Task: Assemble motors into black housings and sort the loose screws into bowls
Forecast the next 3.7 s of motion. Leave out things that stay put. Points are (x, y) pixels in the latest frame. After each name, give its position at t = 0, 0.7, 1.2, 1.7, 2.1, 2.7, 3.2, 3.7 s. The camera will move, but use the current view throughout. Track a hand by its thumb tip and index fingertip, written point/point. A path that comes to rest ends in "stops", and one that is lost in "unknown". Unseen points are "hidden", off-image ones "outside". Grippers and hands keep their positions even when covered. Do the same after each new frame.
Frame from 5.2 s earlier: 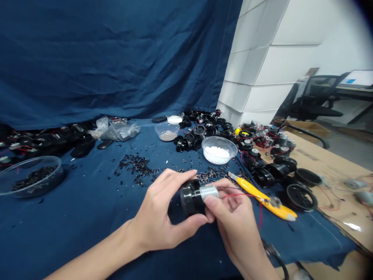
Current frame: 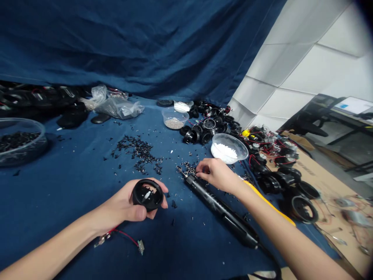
left hand: (150, 227)/(170, 198) (156, 205)/(165, 190) (160, 201)/(164, 188) (161, 201)/(164, 188) (160, 203)/(164, 188) (161, 206)/(164, 190) stops
right hand: (200, 175)/(199, 177) (197, 161)/(202, 170) (200, 176)/(198, 177) (199, 170)/(201, 173) (189, 161)/(193, 166) (183, 159)/(179, 162) (173, 166)/(175, 167) (174, 167)/(176, 171)

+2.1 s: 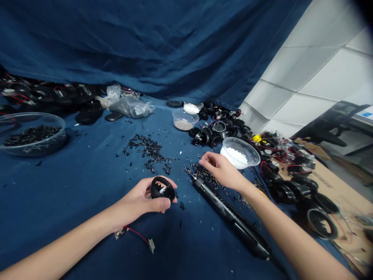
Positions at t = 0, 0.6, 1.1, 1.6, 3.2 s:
black round housing: (163, 190) (162, 192) (164, 191) (163, 192) (164, 198)
left hand: (174, 201)/(175, 187) (174, 204)/(175, 189) (175, 205)/(176, 189) (175, 207)/(176, 189) (175, 225)/(177, 191)
right hand: (199, 161)/(203, 167) (194, 160)/(190, 162) (183, 166)/(184, 167) (183, 167)/(185, 170) (206, 183)/(209, 182)

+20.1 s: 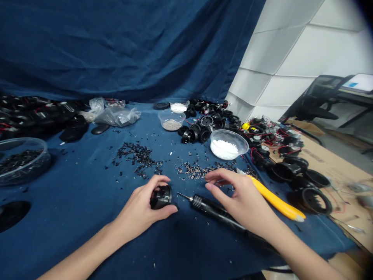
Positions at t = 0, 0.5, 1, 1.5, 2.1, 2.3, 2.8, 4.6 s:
black round housing: (161, 197) (163, 198) (166, 198) (165, 197) (165, 195) (166, 196) (166, 196) (154, 192)
silver motor with red wires: hidden hidden hidden outside outside outside hidden (275, 222)
right hand: (207, 184)/(203, 182) (352, 161)/(348, 160) (354, 190)/outside (369, 186)/outside outside outside outside (250, 211)/(244, 201)

